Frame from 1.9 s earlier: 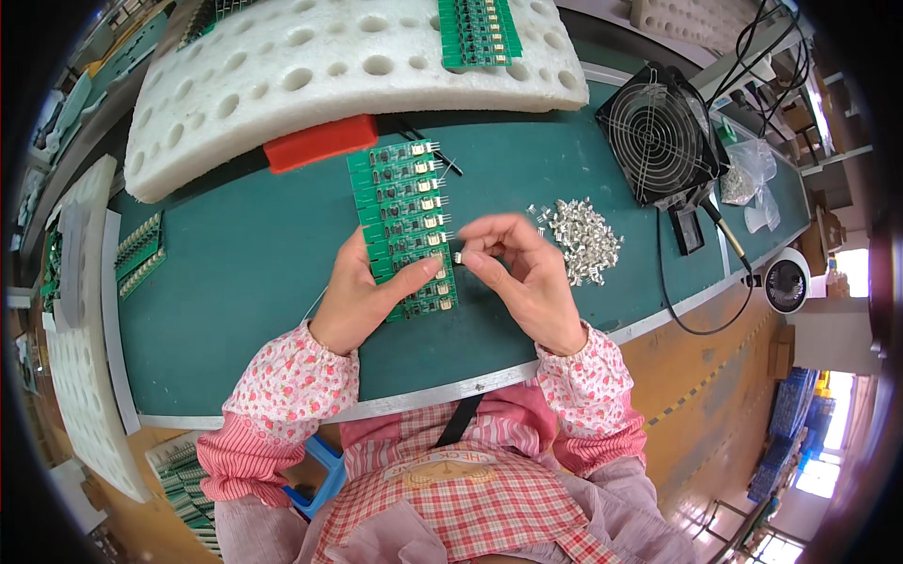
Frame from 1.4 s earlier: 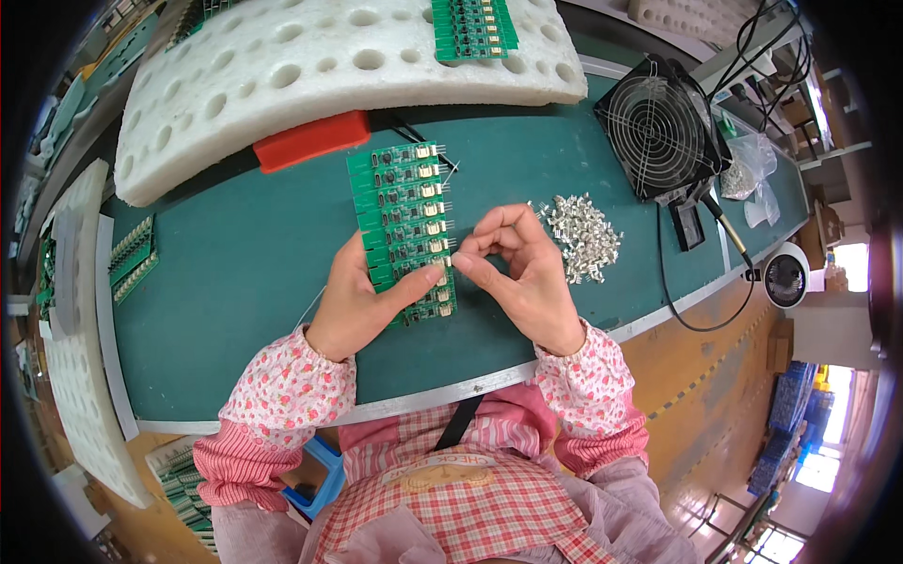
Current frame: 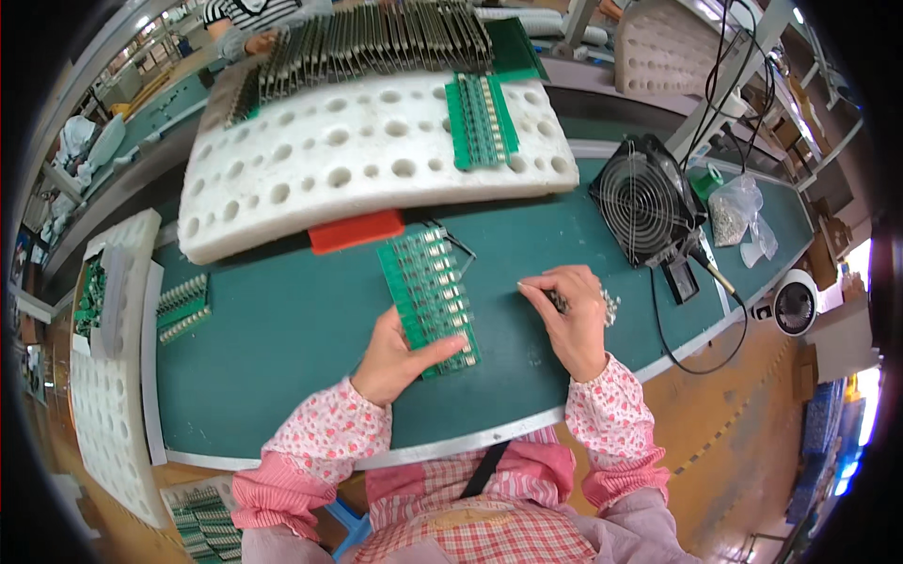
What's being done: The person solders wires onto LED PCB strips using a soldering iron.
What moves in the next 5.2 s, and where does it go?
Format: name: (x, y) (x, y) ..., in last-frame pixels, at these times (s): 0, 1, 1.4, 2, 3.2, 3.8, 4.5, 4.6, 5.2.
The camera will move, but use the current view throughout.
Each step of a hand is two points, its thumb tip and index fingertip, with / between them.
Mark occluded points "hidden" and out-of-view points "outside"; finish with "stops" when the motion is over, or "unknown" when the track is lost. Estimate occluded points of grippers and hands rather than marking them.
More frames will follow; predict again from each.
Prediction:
green PCB panel: (429, 300) (432, 301) (431, 301) (432, 303) (416, 287) (418, 287) (418, 291) (420, 292) (424, 277)
left hand: (460, 339)/(449, 300) (464, 353)/(460, 320) (462, 356)/(457, 321) (462, 352)/(455, 316) (453, 326)/(440, 296) (457, 330)/(445, 304) (456, 335)/(446, 307) (458, 336)/(447, 308) (458, 331)/(445, 290)
right hand: (528, 289)/(533, 281) (483, 344)/(485, 340) (482, 346)/(484, 345) (496, 334)/(499, 324) (478, 331)/(476, 331) (477, 335)/(480, 333) (475, 336)/(485, 334) (477, 337)/(487, 333) (554, 288)/(557, 276)

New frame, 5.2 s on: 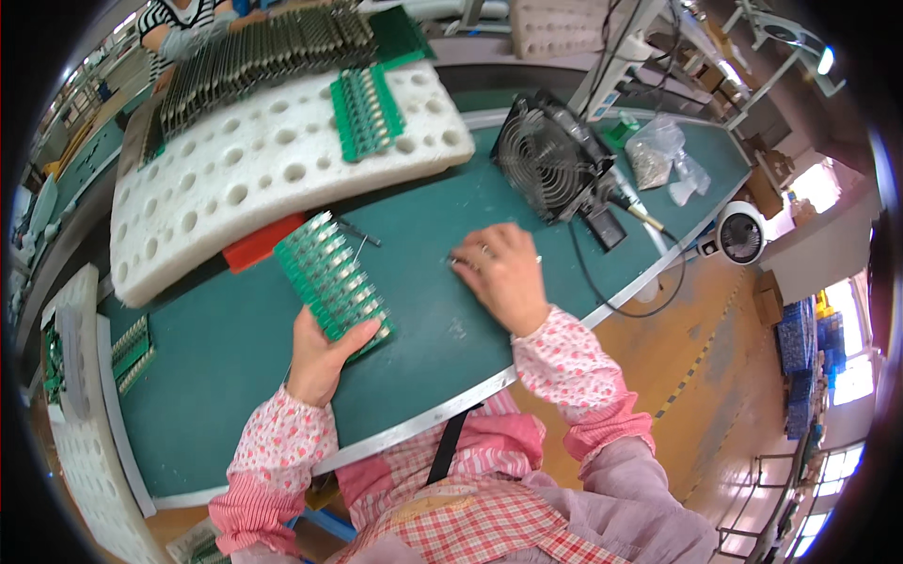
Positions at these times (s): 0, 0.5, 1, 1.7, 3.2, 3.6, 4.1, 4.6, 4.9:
green PCB panel: (333, 282) (329, 293) (328, 283) (332, 286) (403, 394) (403, 394) (402, 392) (405, 383) (407, 378)
solder wire: (285, 376) (285, 376) (285, 376) (285, 376) (281, 381) (290, 393) (284, 403) (365, 412) (356, 396)
soldering iron: (632, 207) (632, 207) (632, 207) (632, 207) (632, 207) (632, 207) (632, 207) (639, 210) (657, 243)
left hand: (374, 326)/(356, 290) (368, 336)/(348, 301) (373, 321)/(355, 292) (380, 327)/(363, 300) (340, 411)/(348, 401) (335, 415)/(350, 408) (353, 419)/(345, 413) (449, 422)/(438, 431) (435, 418)/(424, 425)
right hand: (466, 267)/(465, 255) (409, 284)/(405, 285) (408, 309)/(405, 307) (405, 327)/(410, 324) (488, 402)/(465, 388) (487, 403)/(462, 392) (546, 337)/(555, 308) (649, 205)/(634, 198) (670, 235)/(657, 227)

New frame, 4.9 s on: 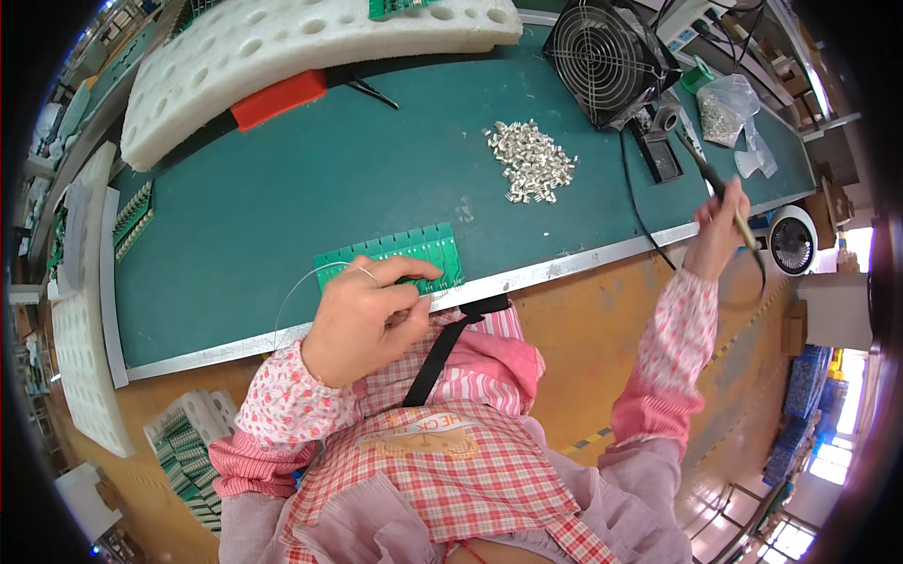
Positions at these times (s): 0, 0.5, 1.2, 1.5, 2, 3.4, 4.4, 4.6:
soldering iron: (720, 190) (574, 317) (554, 316) (554, 314) (559, 315) (536, 330) (518, 329) (517, 330)
left hand: (417, 307)/(402, 313) (407, 304)/(392, 309) (415, 308)/(393, 311) (416, 308)/(395, 310) (408, 309)/(393, 311) (393, 310)/(384, 310) (398, 310)/(380, 313) (400, 311)/(381, 315)
right hand: (736, 188)/(722, 176) (577, 314)/(571, 302) (564, 304)/(558, 304) (564, 304)/(558, 304) (580, 308)/(574, 302) (560, 323)/(556, 319) (538, 321)/(536, 315) (538, 321)/(536, 318)

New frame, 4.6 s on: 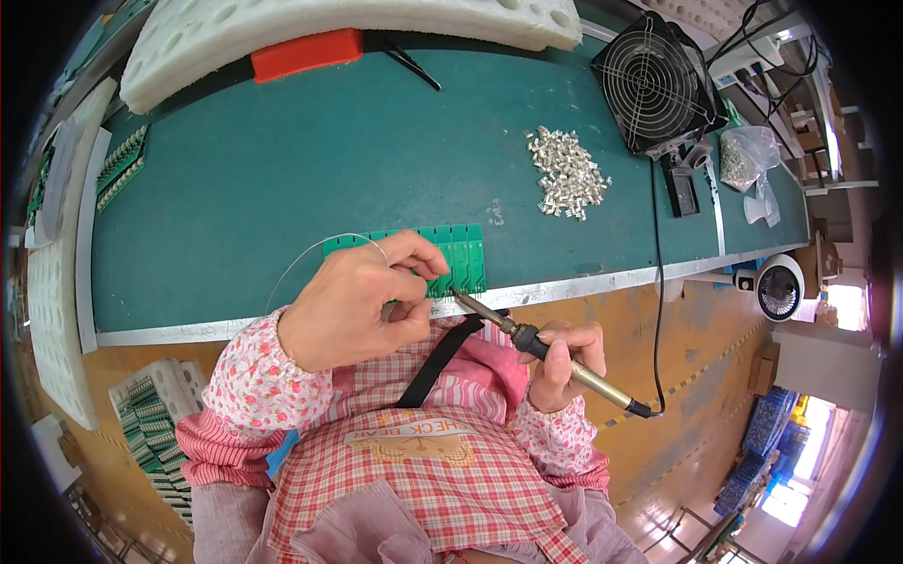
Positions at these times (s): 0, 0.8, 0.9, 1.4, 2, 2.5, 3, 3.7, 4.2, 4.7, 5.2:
green PCB panel: (433, 247) (421, 254) (422, 254) (424, 252) (426, 251) (418, 259) (422, 259) (423, 260) (409, 262) (412, 261) (404, 264)
solder wire: (343, 234) (318, 253) (319, 253) (325, 250) (329, 249) (310, 253) (315, 252) (314, 255) (298, 260) (304, 260) (282, 262)
soldering iron: (542, 350) (555, 351) (544, 352) (531, 348) (526, 354) (535, 355) (516, 353) (518, 355) (513, 352) (503, 353) (518, 352)
left hand: (415, 312)/(394, 313) (393, 320)/(375, 323) (394, 314)/(383, 316) (403, 315)/(391, 313) (403, 315)/(391, 313) (387, 316)/(367, 323) (393, 316)/(370, 320) (394, 317)/(376, 319) (378, 318)/(363, 321) (387, 316)/(366, 319) (363, 318)/(342, 325)
right hand: (555, 339)/(552, 335) (571, 343)/(565, 337) (560, 345)/(558, 337) (545, 340)/(541, 333) (540, 348)/(540, 343) (547, 350)/(545, 341) (530, 347)/(527, 337) (536, 353)/(534, 344) (521, 352)/(528, 338) (512, 348)/(518, 341) (528, 345)/(534, 337)

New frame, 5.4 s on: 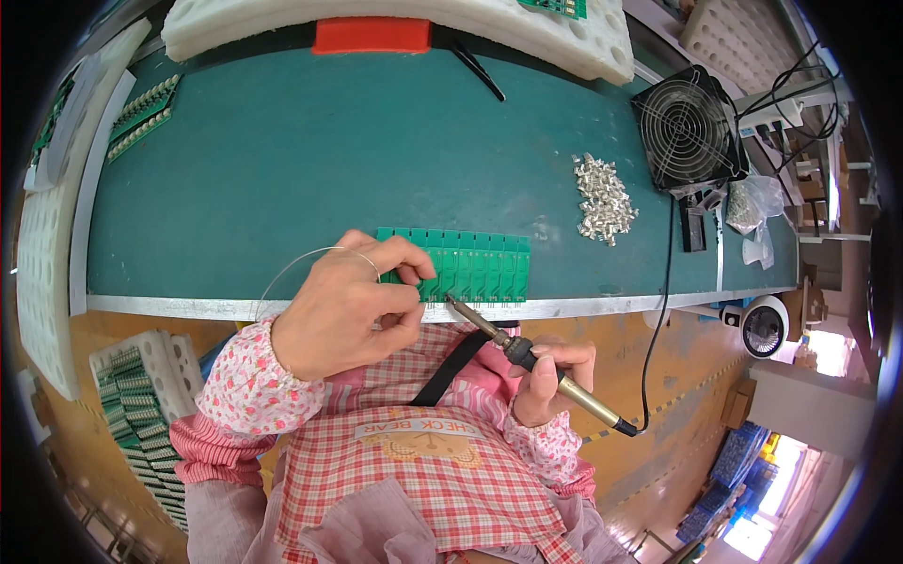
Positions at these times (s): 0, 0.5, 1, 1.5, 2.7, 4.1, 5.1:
solder wire: (330, 248) (337, 250) (310, 253) (319, 254) (318, 260) (290, 269) (297, 274)
soldering iron: (532, 361) (522, 361) (538, 361) (512, 360) (511, 363) (503, 363) (480, 365)
left hand: (409, 315)/(390, 318) (416, 317)/(404, 317) (395, 313)/(383, 316) (400, 314)/(382, 317) (401, 315)/(385, 316) (371, 315)/(356, 317) (372, 316)/(356, 315)
right hand: (544, 357)/(547, 350) (533, 356)/(538, 350) (547, 358)/(553, 350) (515, 355)/(524, 347) (515, 358)/(523, 349) (509, 362)/(519, 352) (479, 362)/(491, 355)

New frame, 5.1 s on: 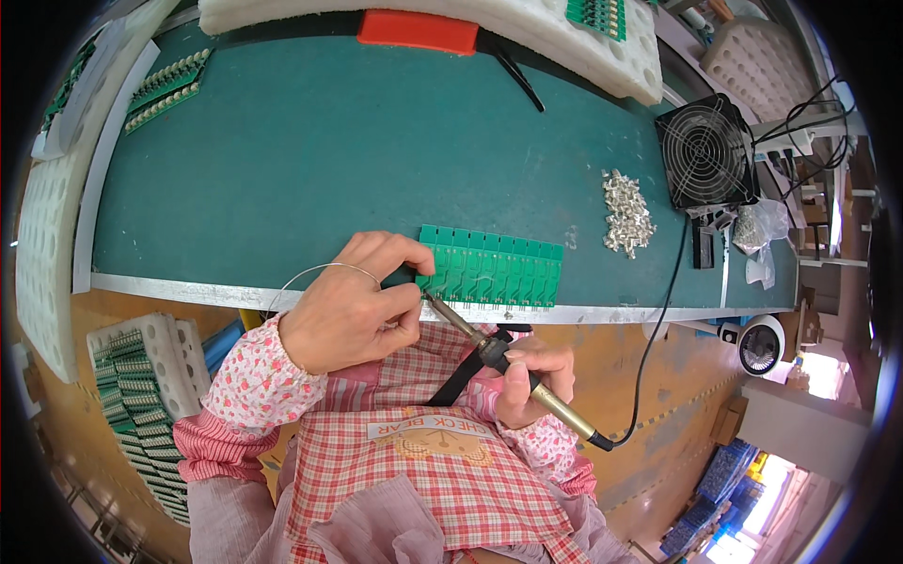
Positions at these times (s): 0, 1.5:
solder wire: (330, 265) (358, 223)
soldering iron: (508, 365) (589, 286)
left hand: (404, 312)/(390, 311) (416, 292)/(421, 209)
right hand: (507, 363)/(519, 356) (533, 304)/(592, 267)

